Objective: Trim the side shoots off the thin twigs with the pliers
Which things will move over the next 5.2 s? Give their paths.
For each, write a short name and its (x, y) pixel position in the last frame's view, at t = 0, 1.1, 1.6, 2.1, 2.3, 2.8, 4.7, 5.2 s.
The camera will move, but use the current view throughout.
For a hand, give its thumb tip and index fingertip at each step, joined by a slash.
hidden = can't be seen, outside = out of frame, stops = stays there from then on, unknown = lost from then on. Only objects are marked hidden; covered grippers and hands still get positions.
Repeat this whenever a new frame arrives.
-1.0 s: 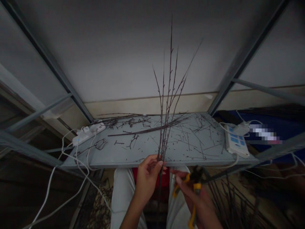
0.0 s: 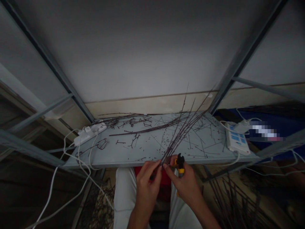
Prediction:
thin branching twigs: (173, 144) (177, 140) (201, 132) (189, 142) (179, 140) (167, 148) (195, 118) (195, 115)
yellow-handled cutting pliers: (180, 168) (192, 170) (204, 172) (196, 168) (185, 170) (185, 170) (212, 150) (214, 147)
left hand: (161, 169)/(163, 162) (120, 176)/(126, 179) (147, 171)/(151, 168) (165, 178)/(166, 172) (170, 172)/(167, 165) (159, 166)/(158, 163) unknown
right hand: (165, 163)/(171, 166) (178, 164)/(184, 168) (187, 165)/(192, 168) (179, 165)/(183, 166) (172, 168)/(176, 168) (169, 166)/(175, 166) (197, 141)/(196, 143) (197, 138)/(196, 141)

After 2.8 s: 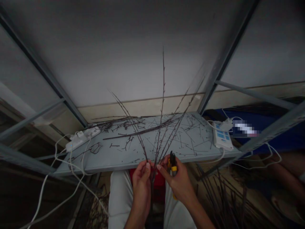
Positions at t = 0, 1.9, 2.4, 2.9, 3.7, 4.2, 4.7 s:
thin branching twigs: (157, 148) (180, 119) (179, 116) (160, 132) (154, 147) (153, 147) (150, 147)
yellow-handled cutting pliers: (173, 167) (195, 147) (195, 144) (175, 156) (166, 167) (164, 168) (165, 170)
right hand: (159, 164)/(164, 164) (181, 139)/(182, 141) (181, 136)/(181, 139) (162, 151)/(165, 155) (158, 163)/(159, 164) (155, 165)/(157, 165) (154, 167)/(156, 166)

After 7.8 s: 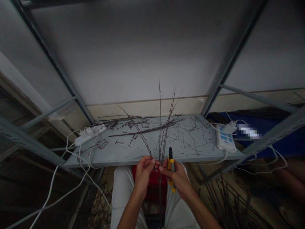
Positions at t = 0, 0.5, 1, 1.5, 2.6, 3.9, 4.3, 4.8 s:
thin branching twigs: (160, 149) (158, 151) (156, 145) (153, 144) (148, 140) (153, 138) (152, 141) (152, 141)
yellow-handled cutting pliers: (171, 164) (170, 165) (166, 165) (166, 163) (165, 139) (164, 123) stops
left hand: (155, 160)/(155, 160) (157, 161)/(155, 159) (154, 146)/(154, 148) (155, 145)/(155, 144) (150, 146)/(150, 144) (154, 147)/(154, 145) (155, 151)/(153, 147) (157, 157)/(153, 147)
right hand: (161, 166)/(165, 166) (158, 168)/(163, 166) (156, 170)/(160, 167) (162, 164)/(162, 161) (160, 140)/(159, 138) (156, 125)/(157, 125) (154, 124)/(156, 124) (154, 127)/(156, 125)

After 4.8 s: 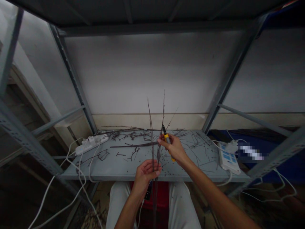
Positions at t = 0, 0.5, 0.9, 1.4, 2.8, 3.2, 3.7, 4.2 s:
thin branching twigs: (156, 156) (156, 155) (156, 154) (154, 159) (155, 151) (157, 145) stops
yellow-handled cutting pliers: (167, 137) (168, 144) (169, 142) (167, 156) (170, 137) (167, 136) (171, 134) (171, 138)
left hand: (161, 173)/(157, 162) (160, 172)/(156, 162) (160, 172)/(156, 162) (154, 168)/(152, 162) (155, 165)/(154, 162) (161, 145)/(160, 143) (161, 147)/(160, 146) (156, 144)/(156, 144)
right hand: (159, 141)/(160, 139) (160, 149)/(161, 146) (161, 144)/(163, 144) (158, 162)/(161, 155) (162, 139)/(165, 139) (161, 138)/(163, 138) (173, 136)/(169, 128) (168, 139)/(167, 138)

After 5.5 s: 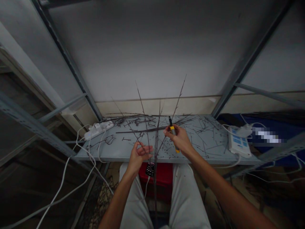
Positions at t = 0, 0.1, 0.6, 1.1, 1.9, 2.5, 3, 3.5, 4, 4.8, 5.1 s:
thin branching twigs: (156, 146) (156, 147) (156, 147) (154, 140) (155, 136) (155, 132) (153, 130) (156, 127) (157, 126) stops
yellow-handled cutting pliers: (173, 129) (173, 129) (177, 130) (176, 130) (175, 130) (170, 128) (165, 131) (166, 114) (172, 106) (173, 115) (172, 114)
left hand: (153, 154)/(142, 147) (153, 155)/(142, 148) (153, 156)/(146, 147) (152, 143)/(151, 141) (153, 132)/(153, 130) (156, 132)/(157, 131) (155, 132)/(156, 131) (157, 132)/(158, 131) (160, 131)/(159, 131) (162, 119)/(160, 117) (161, 120)/(159, 118)

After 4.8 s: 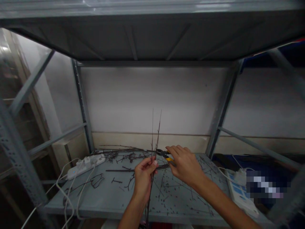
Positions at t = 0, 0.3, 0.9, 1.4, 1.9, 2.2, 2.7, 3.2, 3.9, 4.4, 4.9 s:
thin branching twigs: (153, 165) (153, 166) (154, 158) (156, 158) (155, 156) (154, 155) (154, 155) (152, 153) (151, 158) (148, 163) (149, 170)
yellow-handled cutting pliers: (168, 157) (167, 156) (166, 145) (168, 133) (168, 137) (171, 141) (172, 146) (185, 156) (173, 160) (162, 155) (164, 151)
left hand: (158, 161)/(156, 158) (157, 162)/(155, 158) (158, 163)/(155, 160) (159, 166)/(156, 163) (160, 149)/(159, 148) (158, 149)/(157, 148) (159, 152)/(160, 151) (157, 149)/(155, 148) (156, 150)/(156, 148) (150, 152)/(150, 148) (153, 158)/(153, 153)
right hand: (172, 159)/(166, 149) (173, 158)/(167, 152) (158, 148)/(159, 146) (159, 134)/(161, 133) (160, 137)/(161, 136) (171, 143)/(169, 138) (178, 150)/(175, 148) (179, 159)/(169, 144) (167, 168)/(161, 141) (160, 157)/(160, 153) (155, 150)/(156, 153)

